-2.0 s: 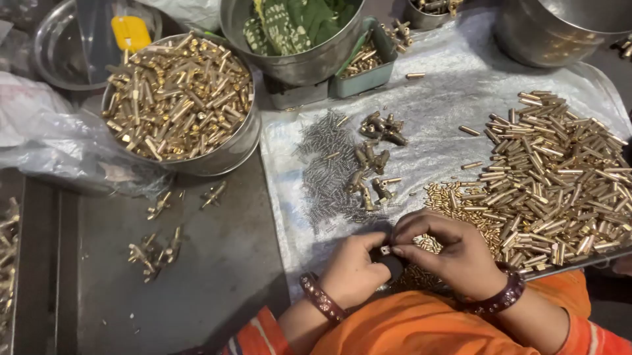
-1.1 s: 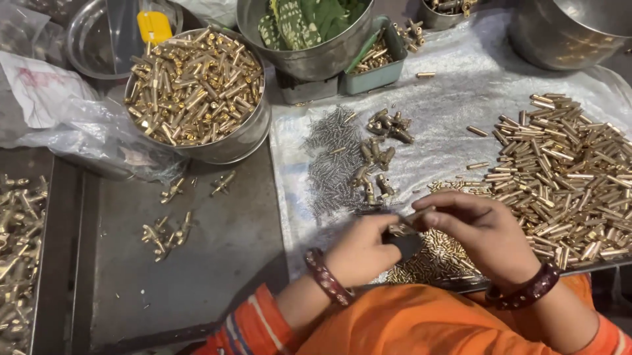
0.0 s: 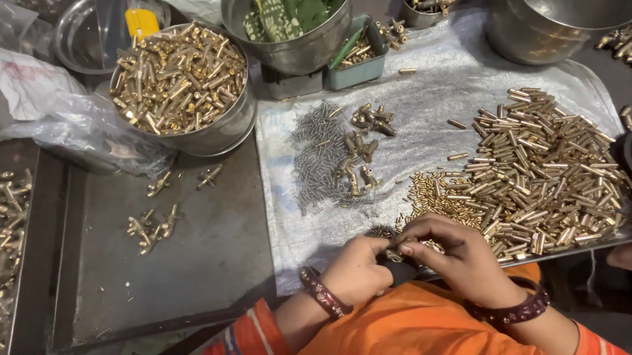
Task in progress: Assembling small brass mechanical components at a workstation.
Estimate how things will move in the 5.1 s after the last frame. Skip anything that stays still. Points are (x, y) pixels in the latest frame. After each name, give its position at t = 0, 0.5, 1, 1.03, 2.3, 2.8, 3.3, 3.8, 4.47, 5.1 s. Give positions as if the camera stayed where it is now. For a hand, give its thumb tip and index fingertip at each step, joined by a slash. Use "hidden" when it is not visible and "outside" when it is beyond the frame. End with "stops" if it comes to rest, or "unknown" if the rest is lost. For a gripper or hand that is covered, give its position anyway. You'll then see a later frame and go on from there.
brass valve body: (394, 252) (368, 281) (299, 264) (289, 265) (261, 289) (263, 295) (340, 208) (368, 223) (259, 235) (163, 247)
brass valve body: (368, 177) (368, 177) (368, 177) (368, 177) (368, 177) (368, 177) (368, 177) (368, 177) (373, 182) (387, 188)
left hand: (399, 272)/(401, 271) (381, 259)/(379, 281) (297, 245)/(309, 238) (286, 250)/(298, 242) (274, 293)/(254, 284) (278, 287)/(261, 287) (325, 170)/(350, 204) (362, 196)/(379, 214) (267, 224)/(270, 219) (359, 220)/(354, 183)
right hand: (408, 250)/(403, 245) (382, 275)/(376, 265) (403, 210)/(404, 199) (403, 209)/(405, 199) (409, 194)/(411, 184) (410, 191)/(413, 181) (437, 189)/(434, 179) (387, 216)/(385, 203) (383, 202)/(379, 188) (393, 174)/(392, 170)

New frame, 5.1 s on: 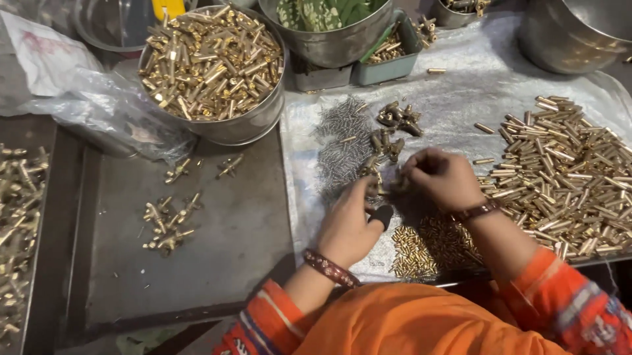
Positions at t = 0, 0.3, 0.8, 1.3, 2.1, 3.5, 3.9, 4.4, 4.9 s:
brass valve body: (399, 184) (394, 208) (384, 206) (380, 198) (380, 212) (382, 217) (373, 228) (361, 216) (367, 221)
left hand: (377, 218)/(373, 180) (376, 229)/(383, 196) (377, 226)/(383, 214) (388, 218)/(393, 201) (391, 220)/(390, 200) (393, 236)/(391, 229) (382, 209)/(388, 217) (356, 182)/(369, 210) (356, 202)/(366, 207)
right hand: (409, 172)/(408, 167) (420, 186)/(418, 173) (406, 216)/(398, 198) (404, 197)/(393, 177) (408, 207)/(406, 199) (397, 213)/(390, 199) (449, 168)/(445, 158) (422, 181)/(419, 171) (379, 213)/(373, 200)

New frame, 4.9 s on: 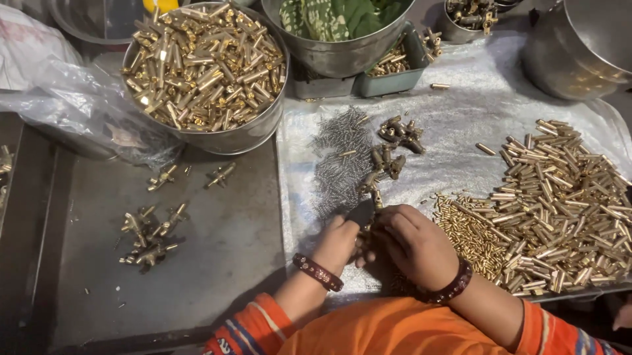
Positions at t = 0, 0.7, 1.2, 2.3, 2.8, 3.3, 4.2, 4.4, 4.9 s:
brass valve body: (370, 181) (374, 187) (381, 249) (381, 224) (373, 232) (373, 244) (375, 240) (374, 227) (356, 242)
left hand: (357, 220)/(367, 226) (380, 234)/(384, 253) (384, 258)/(397, 251) (381, 242)/(392, 229) (381, 249)/(390, 227) (380, 257)/(384, 247) (380, 255)/(383, 245) (378, 246)/(387, 231) (359, 215)/(367, 208)
right hand: (385, 238)/(379, 224) (370, 198)/(371, 179) (448, 186)/(448, 174) (407, 208)/(407, 194) (390, 238)/(389, 227) (390, 247)/(388, 237) (390, 246)/(389, 235) (391, 240)/(386, 222) (360, 261)/(366, 248)

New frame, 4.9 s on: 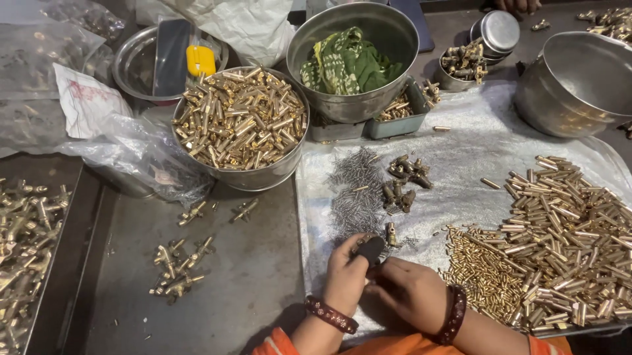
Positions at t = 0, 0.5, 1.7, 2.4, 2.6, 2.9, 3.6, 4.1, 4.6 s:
brass valve body: (370, 273) (372, 262) (396, 269) (380, 276) (378, 275) (378, 267) (373, 269) stops
left hand: (372, 247)/(379, 240) (382, 251)/(387, 246) (398, 284)/(406, 266) (389, 254)/(395, 271) (391, 253)/(398, 263) (379, 243)/(391, 261) (368, 233)/(383, 256) (367, 248)/(378, 256) (370, 250)/(381, 258)
right hand: (374, 292)/(380, 280) (444, 228)/(442, 216) (415, 253)/(408, 249) (464, 211)/(459, 201) (457, 235)/(446, 219) (452, 228)/(447, 216) (402, 261)/(396, 248) (391, 267)/(385, 252) (392, 269)/(388, 256)

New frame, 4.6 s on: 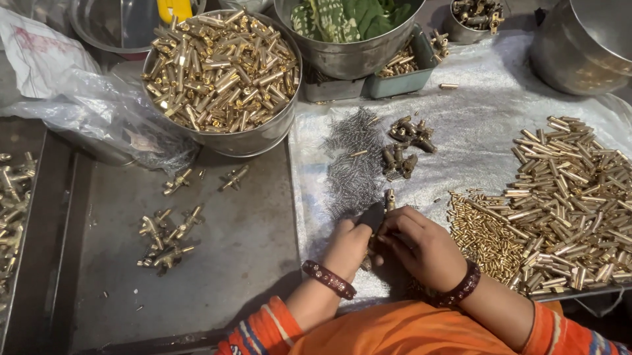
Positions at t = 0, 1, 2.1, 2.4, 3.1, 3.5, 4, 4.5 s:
brass valve body: (390, 200) (377, 224) (380, 229) (384, 227) (384, 227) (388, 240) stops
left hand: (367, 224)/(379, 231) (392, 236)/(398, 219) (382, 243)/(389, 226) (392, 241)/(392, 224) (389, 241)/(390, 223) (390, 252)/(389, 241) (390, 252)/(398, 240) (393, 253)/(397, 245)
right hand: (390, 243)/(386, 230) (428, 212)/(425, 194) (406, 229)/(401, 215) (412, 228)/(411, 214) (413, 232)/(407, 223) (403, 240)/(402, 226) (395, 237)/(397, 224) (395, 237)/(398, 225)

